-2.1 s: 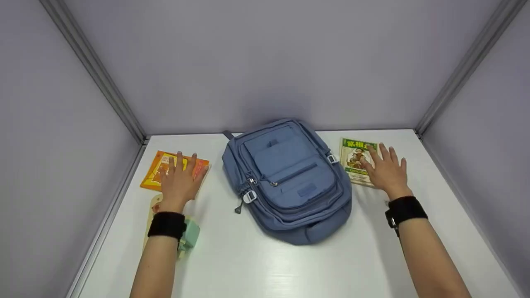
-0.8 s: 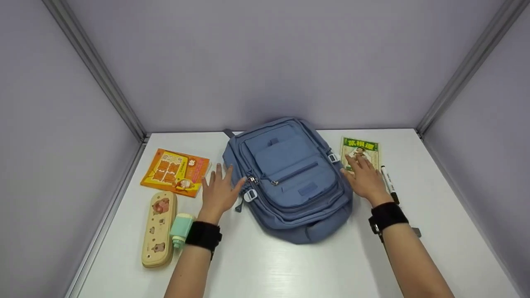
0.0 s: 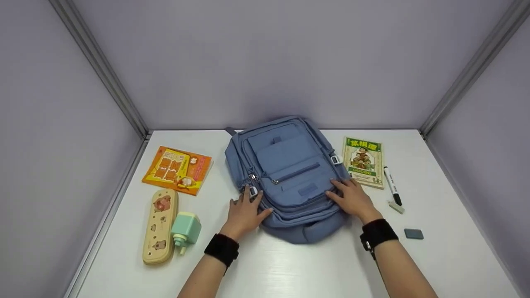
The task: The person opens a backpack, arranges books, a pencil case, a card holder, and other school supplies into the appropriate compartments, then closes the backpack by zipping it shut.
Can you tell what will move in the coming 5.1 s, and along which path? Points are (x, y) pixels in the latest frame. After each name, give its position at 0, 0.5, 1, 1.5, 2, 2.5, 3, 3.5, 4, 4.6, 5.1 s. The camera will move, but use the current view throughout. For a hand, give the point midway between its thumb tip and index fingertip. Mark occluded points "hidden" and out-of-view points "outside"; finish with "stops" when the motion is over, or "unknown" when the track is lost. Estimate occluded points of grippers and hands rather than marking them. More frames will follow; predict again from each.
left hand: (267, 198) (259, 192) (255, 187) (255, 184) (233, 177) (232, 182) (232, 188) (233, 204) (238, 220) (254, 226) (266, 229)
right hand: (329, 185) (320, 195) (315, 201) (314, 199) (310, 198) unknown

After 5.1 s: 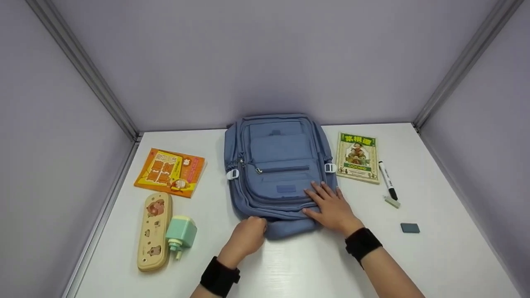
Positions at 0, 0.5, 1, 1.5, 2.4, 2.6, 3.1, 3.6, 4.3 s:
left hand: (262, 229) (265, 217) (265, 216) (262, 213) (254, 210) (253, 210) (253, 210) (247, 206) (269, 206)
right hand: (305, 198) (289, 203) (266, 218) (265, 223) (279, 219) (290, 219) (311, 216) (314, 209) (309, 211)

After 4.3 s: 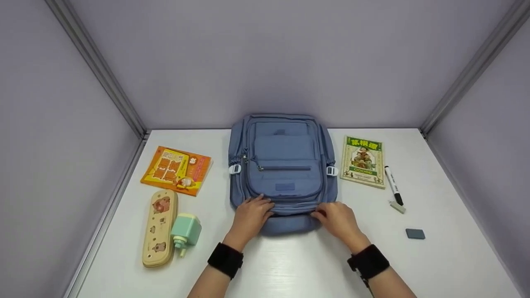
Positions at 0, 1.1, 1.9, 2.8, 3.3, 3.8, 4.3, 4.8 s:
left hand: (274, 207) (271, 208) (272, 211) (271, 206) (273, 196) (269, 186) (261, 177) (259, 162)
right hand: (314, 213) (347, 190) (348, 176) (328, 171) (295, 194) (297, 182) (322, 166) (356, 173)

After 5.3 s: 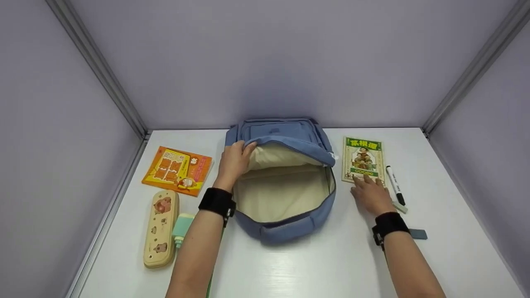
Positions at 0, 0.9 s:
green and cream illustrated book: (363, 161) (358, 177)
right hand: (352, 185) (371, 196)

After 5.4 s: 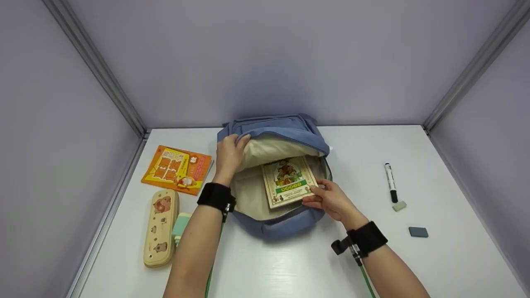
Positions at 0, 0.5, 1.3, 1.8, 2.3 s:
blue backpack: (276, 175) (276, 175) (277, 176) (281, 178) (286, 181)
green and cream illustrated book: (287, 180) (277, 173) (281, 180) stops
left hand: (245, 140) (246, 141) (252, 145) (258, 151) (256, 147)
right hand: (312, 182) (301, 179) (314, 145) (318, 158) (315, 159)

